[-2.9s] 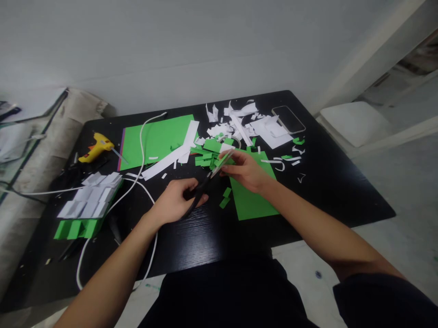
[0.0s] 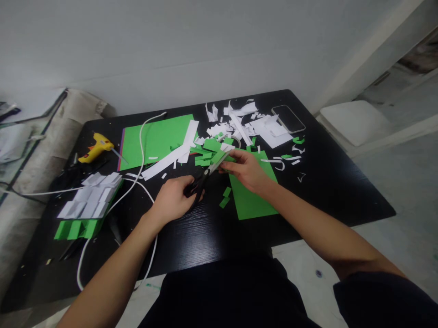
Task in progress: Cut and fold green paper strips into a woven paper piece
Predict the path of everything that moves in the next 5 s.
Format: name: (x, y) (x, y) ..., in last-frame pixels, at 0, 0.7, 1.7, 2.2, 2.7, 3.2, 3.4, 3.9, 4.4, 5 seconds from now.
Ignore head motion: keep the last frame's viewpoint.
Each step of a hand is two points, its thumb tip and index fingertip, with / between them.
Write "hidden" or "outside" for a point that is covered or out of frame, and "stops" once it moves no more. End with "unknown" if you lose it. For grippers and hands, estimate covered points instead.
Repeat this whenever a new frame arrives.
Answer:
black-handled scissors: (206, 174) (206, 173) (200, 170) (192, 161) (192, 161) (182, 159) (186, 160) (190, 161) (184, 158) (185, 157)
folded green paper strip: (220, 159) (220, 159) (219, 160) (221, 164) (210, 170) (206, 183) (206, 184) (208, 182) (210, 184) (210, 188)
left hand: (202, 191)/(190, 196) (201, 190)/(189, 196) (200, 186)/(185, 196) (197, 180)/(191, 184) (201, 182)/(193, 179) (204, 187)/(196, 175) (204, 189)/(198, 178) (204, 189)/(199, 181) (203, 184)/(198, 177) (204, 187)/(197, 182)
right hand: (219, 164)/(219, 158) (220, 164)/(219, 158) (220, 164)/(224, 159) (222, 159)/(219, 160) (214, 175)/(211, 159) (208, 188)/(208, 174) (207, 191)/(206, 175) (209, 183)/(209, 170) (210, 183)/(209, 166) (207, 187)/(206, 172)

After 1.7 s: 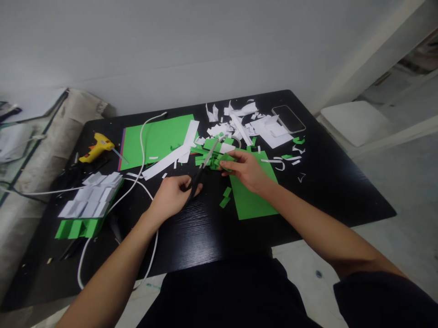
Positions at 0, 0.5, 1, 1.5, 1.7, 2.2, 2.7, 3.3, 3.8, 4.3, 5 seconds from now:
black-handled scissors: (201, 169) (193, 161) (192, 161) (182, 159) (187, 160) (190, 160) (184, 158) (185, 157) (171, 151) (173, 153) (177, 153)
folded green paper strip: (219, 160) (221, 163) (211, 169) (206, 182) (206, 184) (208, 182) (211, 184) (210, 188) (202, 178) stops
left hand: (201, 186)/(186, 196) (197, 179)/(191, 184) (201, 181)/(193, 179) (204, 187)/(197, 175) (205, 189)/(199, 178) (204, 188)/(200, 181) (204, 184)/(198, 177) (204, 187)/(197, 181) (196, 179)/(189, 174) (197, 180)/(191, 176) (201, 183)/(194, 178)
right hand: (220, 163)/(224, 158) (222, 158)/(219, 160) (214, 174)/(212, 159) (208, 188)/(208, 174) (207, 191)/(207, 175) (209, 183)/(209, 169) (211, 182)/(209, 166) (207, 187)/(207, 172) (206, 192)/(206, 176) (207, 189)/(208, 174) (208, 188)/(206, 172)

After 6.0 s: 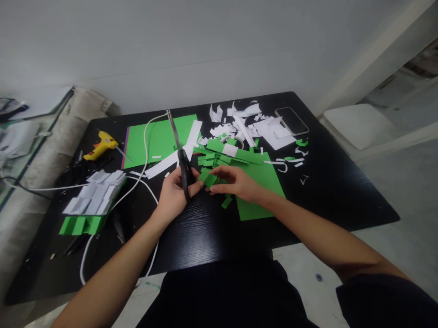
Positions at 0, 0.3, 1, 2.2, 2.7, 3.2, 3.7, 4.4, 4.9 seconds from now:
black-handled scissors: (181, 153) (184, 153) (206, 169) stops
folded green paper strip: (207, 178) (209, 176) (229, 149) (224, 155) stops
left hand: (204, 182)/(197, 176) (204, 179)/(197, 177) (203, 188)/(191, 191) stops
right hand: (210, 192)/(209, 177) (212, 183)/(212, 175) (233, 149)/(234, 149) (227, 156)/(228, 154) stops

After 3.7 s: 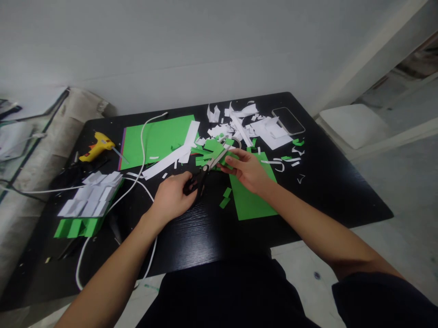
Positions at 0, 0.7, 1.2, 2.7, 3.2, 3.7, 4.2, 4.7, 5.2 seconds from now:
black-handled scissors: (205, 170) (205, 171) (205, 170) (183, 162) stops
folded green paper strip: (221, 155) (221, 155) (221, 156) (212, 175) (209, 186) (207, 184) (205, 180) (205, 178) (205, 174)
left hand: (200, 186)/(189, 191) (201, 187)/(190, 191) (202, 186)/(191, 192) (183, 170)/(182, 169) (203, 182)/(203, 182) (199, 179)/(198, 176) (197, 181)/(200, 177) (196, 180)/(201, 180) (202, 184)/(204, 183)
right hand: (224, 158)/(224, 155) (226, 158)/(226, 155) (226, 158)/(226, 155) (209, 185)/(217, 175) (205, 191)/(209, 178) (207, 188)/(207, 174) (208, 184)/(210, 173) (206, 191)/(204, 178) (209, 184)/(207, 180)

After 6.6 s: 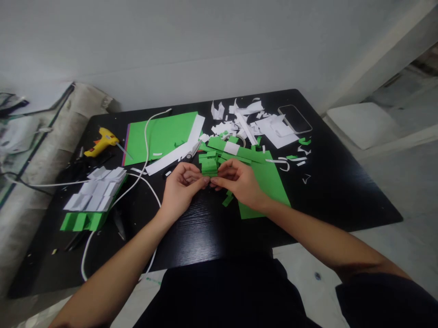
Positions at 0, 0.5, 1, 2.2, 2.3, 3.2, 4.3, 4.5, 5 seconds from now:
folded green paper strip: (209, 169) (209, 169) (210, 170) (212, 170) (212, 171) (211, 173) (211, 183) (212, 184) (213, 186)
left hand: (208, 179)/(198, 172) (208, 179)/(198, 172) (208, 178)/(201, 171) (209, 180)/(201, 172) (209, 179)/(201, 172) (210, 180)/(203, 172) (208, 178)/(209, 181) (208, 179)/(209, 181) (210, 179)/(209, 184)
right hand: (208, 182)/(220, 172) (209, 179)/(219, 169) (210, 179)/(218, 170) (210, 180)/(219, 169) (210, 180)/(218, 170) (210, 180)/(216, 175) (211, 177)/(211, 178) stops

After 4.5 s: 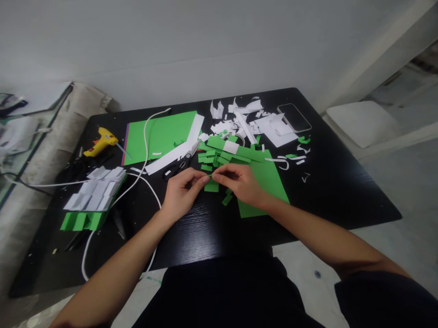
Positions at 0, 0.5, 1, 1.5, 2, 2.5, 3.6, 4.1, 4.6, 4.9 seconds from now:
folded green paper strip: (211, 183) (212, 185) (211, 186) (212, 190) (212, 187) (211, 185) (211, 175) (211, 170) stops
left hand: (208, 178)/(208, 180) (209, 178)/(209, 183) (208, 177)/(208, 183) (208, 180)/(207, 183) (206, 178)/(205, 183) (205, 175)/(203, 182) (203, 178)/(206, 171) (210, 184)/(209, 170) (209, 180)/(208, 173) (207, 179)/(206, 175)

